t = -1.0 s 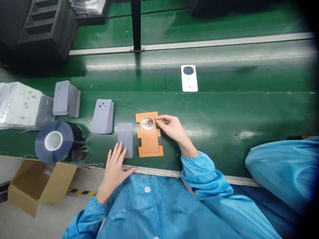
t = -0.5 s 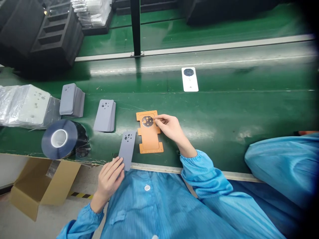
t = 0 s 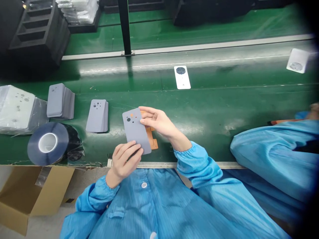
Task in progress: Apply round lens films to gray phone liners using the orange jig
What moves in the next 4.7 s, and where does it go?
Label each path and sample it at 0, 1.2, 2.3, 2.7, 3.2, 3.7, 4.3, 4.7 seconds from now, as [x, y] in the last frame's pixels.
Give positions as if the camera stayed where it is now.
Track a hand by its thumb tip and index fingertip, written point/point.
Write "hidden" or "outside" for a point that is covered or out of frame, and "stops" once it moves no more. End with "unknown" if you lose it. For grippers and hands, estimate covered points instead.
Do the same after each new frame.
gray and white phone back panel: [137, 131] [142, 126] [132, 125] [117, 129] [134, 87] [132, 84] [93, 105] [93, 105]
clear carrier strip of lens films: [76, 150] [76, 150] [76, 150] [76, 150] [76, 150] [83, 150] [92, 144] [87, 144]
left hand: [137, 154]/[143, 151] [144, 150]/[147, 142] [134, 139]/[133, 132] [123, 133]/[122, 129] [90, 147]/[89, 143] [86, 158]/[90, 160] [83, 153]/[88, 149] [71, 154]/[72, 151]
right hand: [139, 121]/[137, 109] [146, 125]/[142, 114] [143, 129]/[141, 122] [136, 138]/[134, 129] [143, 89]/[144, 86] [137, 90]/[139, 90] [109, 149]/[110, 153] [107, 147]/[107, 150]

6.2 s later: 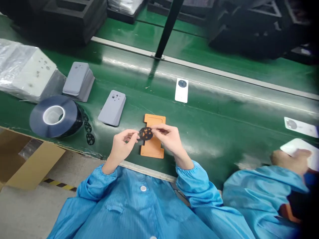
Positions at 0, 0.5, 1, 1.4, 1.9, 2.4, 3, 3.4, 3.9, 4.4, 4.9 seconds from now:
gray and white phone back panel: [112, 108] [112, 108] [112, 108] [112, 108] [112, 108] [112, 108] [112, 108] [112, 106] [118, 112] [168, 116] [186, 124]
round black lens film: [146, 133] [155, 124] stops
left hand: [137, 135]/[138, 134] [148, 124]/[147, 122] [150, 124]/[147, 122] [150, 124]/[147, 122] [150, 124]/[147, 122] [151, 124]/[147, 122] [144, 121]/[140, 122] [112, 115]/[125, 122] [126, 125]/[131, 128] [152, 137]/[149, 136] [151, 124]/[145, 121]
right hand: [151, 130]/[149, 129] [161, 123]/[159, 121] [162, 124]/[159, 122] [162, 123]/[162, 121] [163, 122]/[162, 122] [161, 124]/[162, 122] [163, 124]/[161, 122] [156, 123]/[156, 123] [158, 121]/[157, 121] [182, 109]/[186, 98] [200, 122]/[205, 108]

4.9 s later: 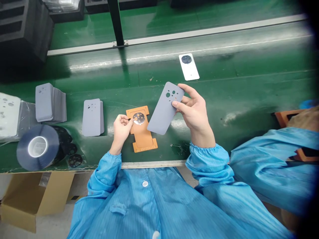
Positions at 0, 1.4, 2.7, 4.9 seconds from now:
gray and white phone back panel: [165, 108] [142, 128] [143, 130] [154, 72]
left hand: [134, 120]/[128, 120] [141, 151]/[146, 142] [141, 151]/[146, 144] [71, 173]/[66, 176]
right hand: [172, 103]/[176, 86] [144, 119]/[140, 111] [133, 134]/[132, 118] unknown

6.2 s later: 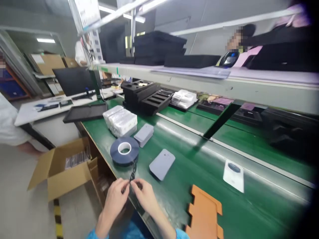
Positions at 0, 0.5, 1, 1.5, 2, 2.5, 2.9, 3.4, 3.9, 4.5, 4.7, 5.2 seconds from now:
round black lens film: [132, 177] [129, 173] [121, 186] [154, 177] [208, 210] [208, 204] [210, 204] [209, 205] stops
clear carrier strip of lens films: [134, 171] [129, 170] [129, 175] [135, 164] stops
left hand: [128, 183]/[131, 185] [129, 181]/[130, 175] [121, 170]/[122, 170] [151, 177]/[149, 176] [196, 206]/[194, 204] [198, 197]/[195, 193] [201, 198]/[196, 194] [201, 199]/[196, 194] [201, 199]/[197, 195] [200, 197]/[197, 195] [195, 187]/[189, 187] [171, 173]/[173, 183]
right hand: [132, 180]/[130, 183] [127, 178]/[124, 176] [130, 175]/[127, 173] [164, 180]/[160, 175] [218, 216]/[210, 208] [218, 209]/[211, 202] [219, 209]/[211, 201] [219, 209]/[213, 201] [218, 211]/[218, 205] [224, 219]/[216, 205] [223, 216]/[216, 205] [222, 208]/[217, 205]

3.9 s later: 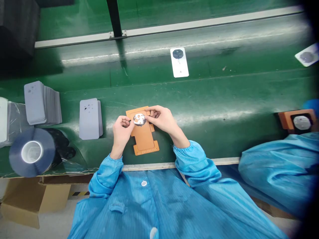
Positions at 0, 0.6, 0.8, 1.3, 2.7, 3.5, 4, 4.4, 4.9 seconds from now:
gray and white phone back panel: [89, 119] [89, 119] [89, 119] [89, 121] [142, 131] [141, 130] [139, 131] [140, 136] [121, 139]
left hand: [133, 122]/[130, 122] [131, 121]/[129, 121] [121, 121]/[121, 122] [93, 132]/[107, 134] [146, 153]/[150, 140] [145, 152]/[149, 143] [145, 153]/[149, 141] [140, 150]/[141, 143] [121, 140]/[118, 132]
right hand: [146, 117]/[146, 111] [151, 118]/[145, 113] [149, 117]/[144, 114] [147, 113]/[145, 112] [148, 123]/[138, 112] [140, 134]/[133, 122] [137, 137]/[134, 121] [147, 133]/[145, 121] [136, 145]/[134, 132]

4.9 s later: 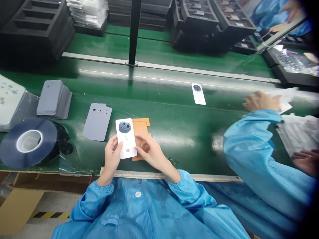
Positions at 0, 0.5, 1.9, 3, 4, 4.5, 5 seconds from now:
gray and white phone back panel: [126, 138] [141, 95] [158, 91] stops
round black lens film: hidden hidden [78, 145] [62, 146] [141, 134] [140, 128] [141, 127]
clear carrier strip of lens films: [66, 149] [66, 149] [72, 143] [76, 145] [69, 150] stops
left hand: [124, 141]/[120, 135] [106, 142]/[112, 140] [80, 147]/[78, 140] [60, 150]/[61, 149] [135, 134]/[134, 135] [134, 128]/[131, 128] [136, 128]/[132, 128]
right hand: [136, 148]/[136, 136] [147, 104]/[148, 100] [78, 151]/[75, 147] [83, 146]/[80, 150] [145, 131]/[143, 130] [145, 125]/[143, 124] [146, 126]/[143, 124]

